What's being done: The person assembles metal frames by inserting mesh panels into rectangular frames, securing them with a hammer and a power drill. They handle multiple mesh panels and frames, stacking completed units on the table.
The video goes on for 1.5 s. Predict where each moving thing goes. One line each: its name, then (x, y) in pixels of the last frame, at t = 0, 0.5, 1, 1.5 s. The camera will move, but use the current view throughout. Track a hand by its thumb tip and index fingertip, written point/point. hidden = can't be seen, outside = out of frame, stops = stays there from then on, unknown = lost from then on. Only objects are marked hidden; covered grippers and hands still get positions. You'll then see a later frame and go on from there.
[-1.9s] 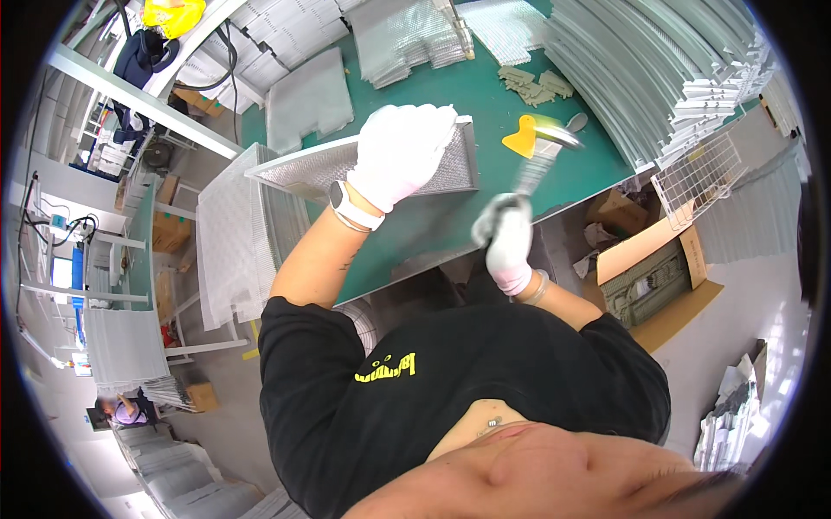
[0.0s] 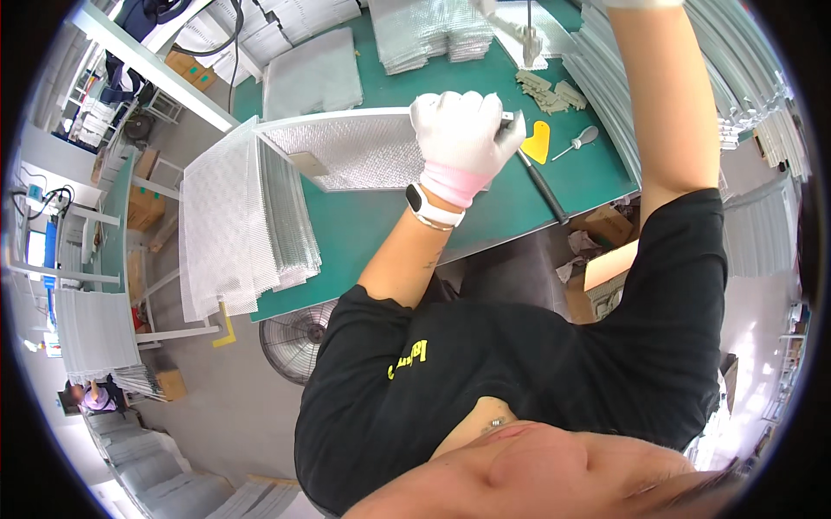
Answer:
power drill with gray screw feeder: hidden (447, 21) (399, 32) (402, 68)
left hand: (515, 116)/(494, 126) (511, 112)/(499, 114) (511, 125)/(505, 123) (509, 138)/(507, 132)

